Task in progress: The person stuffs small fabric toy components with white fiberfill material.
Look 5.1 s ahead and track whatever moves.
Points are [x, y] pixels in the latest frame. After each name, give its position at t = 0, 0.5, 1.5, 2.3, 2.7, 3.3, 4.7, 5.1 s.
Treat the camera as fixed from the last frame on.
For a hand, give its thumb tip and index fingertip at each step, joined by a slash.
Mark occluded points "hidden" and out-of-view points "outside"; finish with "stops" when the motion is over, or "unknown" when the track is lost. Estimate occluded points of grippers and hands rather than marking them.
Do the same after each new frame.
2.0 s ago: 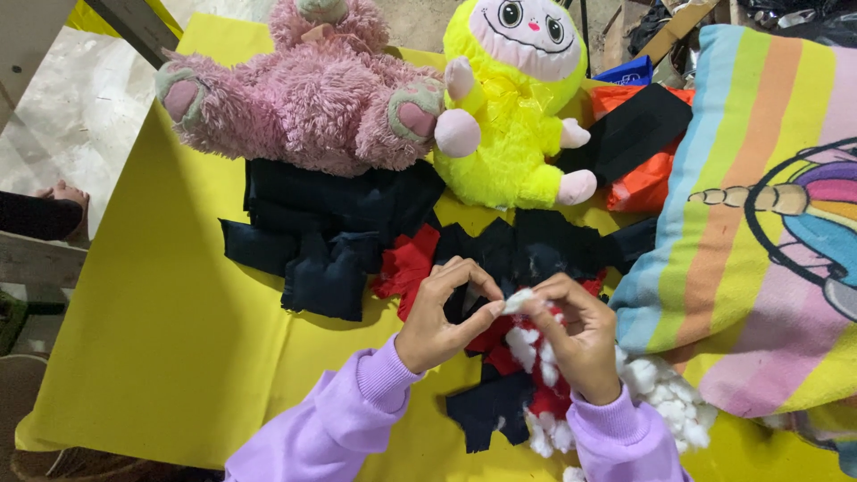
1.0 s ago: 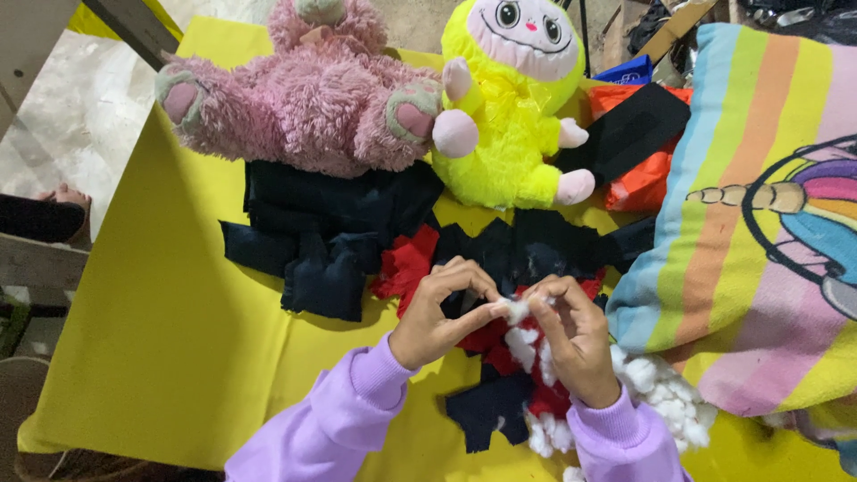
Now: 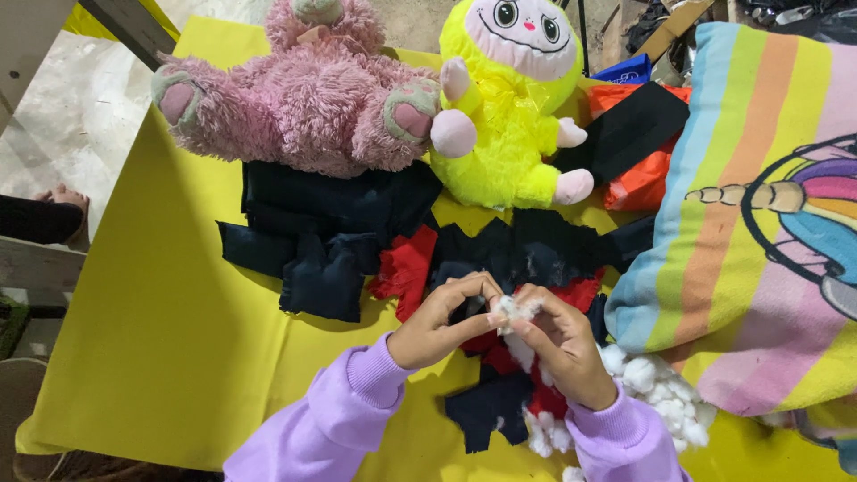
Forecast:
small white fiberfill tuft: [514, 311] [469, 268] hidden hidden hidden hidden hidden hidden
elongated white fiberfill tuft: [520, 349] [520, 349] [520, 349] [520, 349] [514, 338] [506, 321] [518, 307] [515, 306]
left hand: [503, 315]/[496, 320] [460, 267]/[447, 281] [469, 299]/[465, 302] [491, 312]/[496, 309] [539, 365]/[539, 371] [497, 295]/[501, 294] [504, 307]/[496, 298] [508, 313]/[498, 306]
right hand: [516, 321]/[510, 325] [503, 312]/[499, 282] [490, 314]/[486, 316] [528, 289]/[529, 285] [539, 286]/[538, 284] [524, 310]/[525, 305] [525, 308]/[531, 313] [525, 308]/[528, 311]

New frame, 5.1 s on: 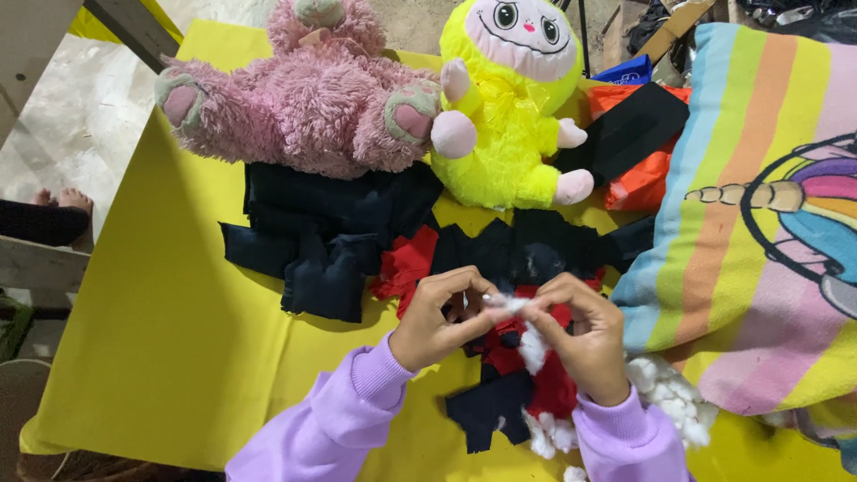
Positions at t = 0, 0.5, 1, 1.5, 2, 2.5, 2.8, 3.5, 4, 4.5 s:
dark navy fabric pouch: [455, 308] [455, 308] [455, 308] [455, 308] [455, 308] [455, 308] [455, 308] [464, 320] [474, 316] [481, 320]
elongated white fiberfill tuft: [514, 307] [506, 310] [505, 313] [511, 312] [500, 315] [506, 313] [462, 272] [480, 313] [482, 306] hidden
left hand: [507, 313]/[497, 306] [507, 317]/[503, 315] [511, 319]/[500, 316] [509, 320]/[496, 313] [501, 310]/[492, 313] [499, 308]/[500, 309] [451, 266]/[444, 269] [474, 303]/[470, 294] [471, 296]/[480, 279] [480, 304]/[474, 287]
right hand: [524, 309]/[527, 311] [510, 316]/[518, 323] [518, 310]/[518, 314] [531, 303]/[534, 316] [507, 323]/[513, 329] [516, 314]/[516, 312] [495, 327]/[491, 296] [492, 322]/[496, 318] [489, 314]/[488, 304] [490, 311]/[510, 302]

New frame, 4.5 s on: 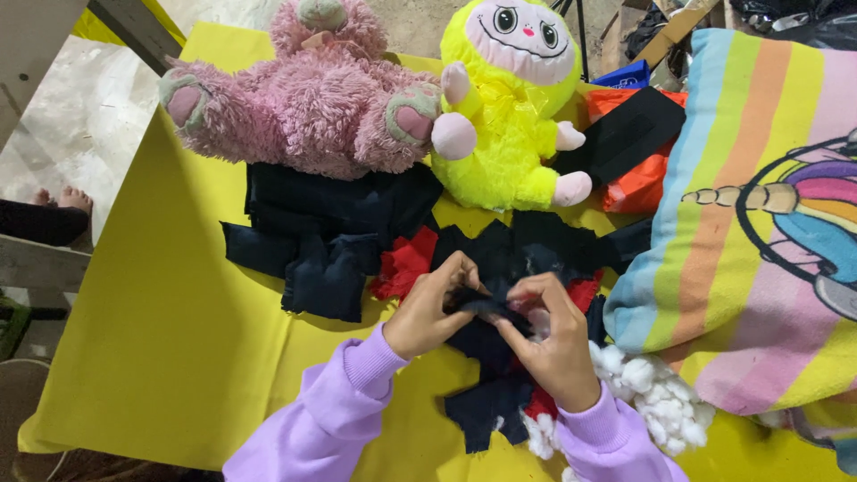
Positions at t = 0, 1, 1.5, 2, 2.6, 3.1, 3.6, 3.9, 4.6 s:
left hand: [480, 304]/[474, 287] [486, 306]/[498, 273] [470, 303]/[494, 281] [494, 303]/[503, 284] [497, 308]/[500, 293] [489, 310]/[497, 297] [494, 324]/[502, 293] [494, 308]/[501, 300] [502, 336]/[506, 271]
right hand: [490, 311]/[511, 302] [508, 312]/[503, 288] [505, 306]/[505, 296] [511, 308]/[505, 292] [500, 316]/[500, 301] [509, 314]/[496, 302] [503, 310]/[500, 296] [508, 308]/[504, 302] [527, 299]/[512, 289]

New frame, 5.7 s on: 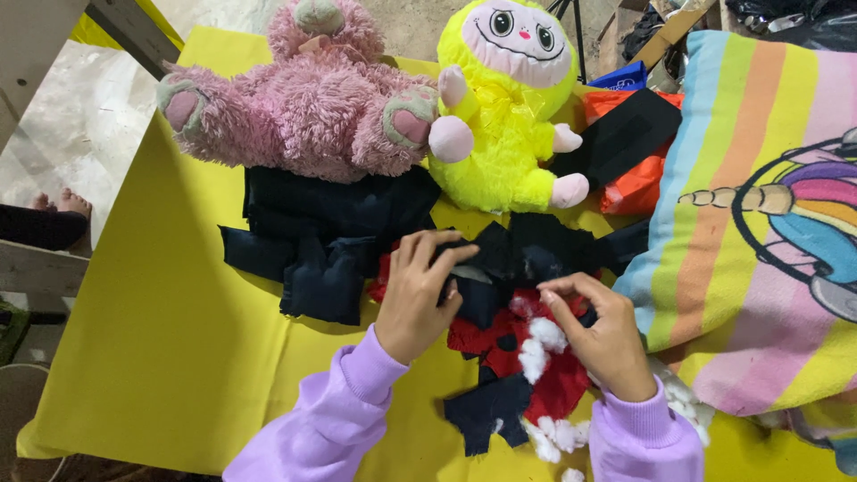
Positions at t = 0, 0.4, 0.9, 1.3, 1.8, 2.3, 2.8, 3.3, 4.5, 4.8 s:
round white fiberfill wad: [544, 340] [529, 343] [517, 325] [521, 334] [518, 356] [509, 342] [509, 338] [509, 338] [513, 310] [515, 314]
left hand: [451, 284]/[474, 250] [468, 281]/[479, 271] [507, 334]/[503, 314] [525, 344]/[525, 282] [483, 292]/[481, 268] [506, 322]/[503, 273] [480, 292]/[479, 261] [483, 292]/[487, 269] [503, 314]/[499, 313] [504, 318]/[499, 315]
right hand: [544, 293]/[538, 289] [527, 318]/[529, 320] [535, 308]/[531, 307] [531, 322]/[539, 293] [517, 345]/[518, 320] [558, 282]/[561, 276] [521, 293]/[510, 285] [527, 296]/[507, 277] [533, 311]/[527, 290] [517, 315]/[519, 312]

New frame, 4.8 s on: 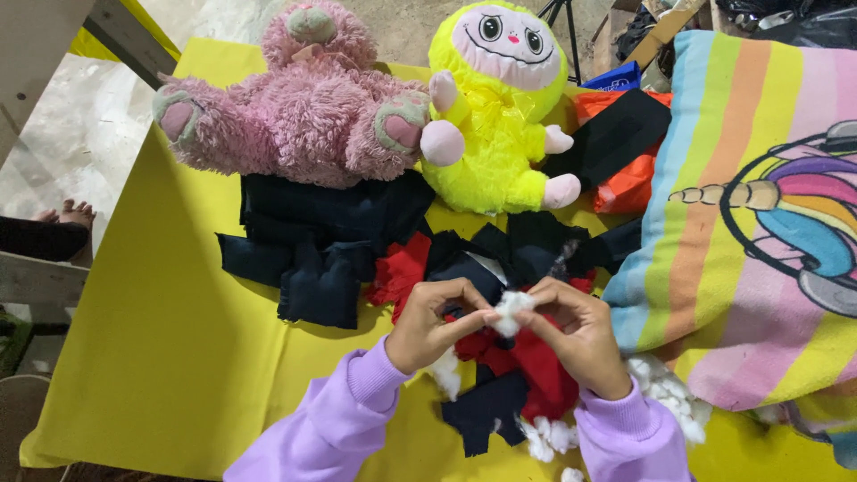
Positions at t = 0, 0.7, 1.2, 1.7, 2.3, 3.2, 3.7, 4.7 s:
round white fiberfill wad: [512, 312] [508, 321] [515, 328] [503, 321] [528, 306] hidden hidden hidden
lumpy white fiberfill clump: [549, 438] [549, 438] [549, 438] [549, 438] [549, 438] [551, 379] [508, 316] [494, 326]
left hand: [500, 316]/[495, 313] [494, 312]/[493, 316] [497, 320]/[499, 327] [503, 335]/[492, 321] [538, 423]/[522, 384] [526, 363]/[521, 354] [496, 311]/[500, 293] [486, 338]/[489, 292]
right hand: [513, 313]/[515, 310] [517, 319]/[534, 280] [510, 333]/[535, 297] [505, 326]/[530, 294] [527, 302]/[538, 286] [537, 297]/[538, 322] [527, 324]/[536, 333] [554, 309]/[560, 315]

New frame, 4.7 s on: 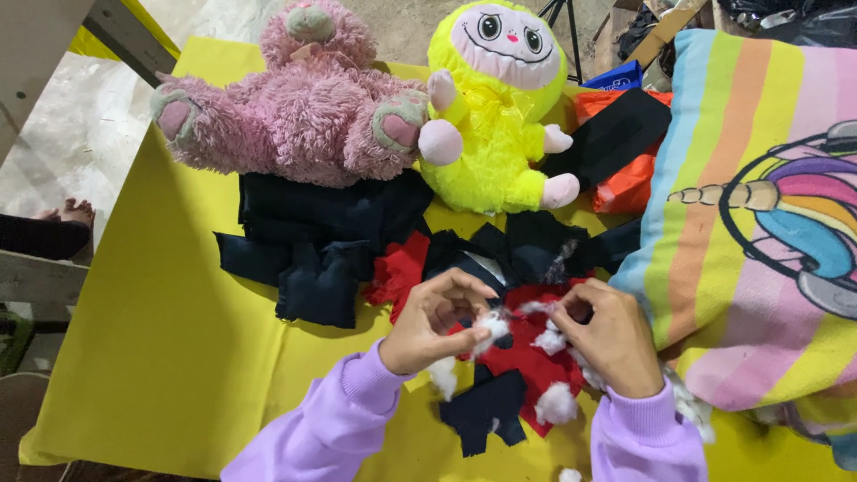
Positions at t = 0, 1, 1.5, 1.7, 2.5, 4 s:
lumpy white fiberfill clump: [495, 325] [512, 323] [509, 326] [509, 326] [504, 323] [538, 305]
left hand: [487, 337]/[491, 291] [508, 335]/[510, 296] [506, 327]/[502, 283] [501, 325]/[501, 285] [497, 322]/[494, 279] [498, 311]/[477, 304]
right hand: [555, 309]/[561, 315] [528, 314]/[535, 320] [521, 312]/[526, 322] [505, 328]/[515, 332] [516, 321]/[524, 326] [536, 301]/[541, 301]

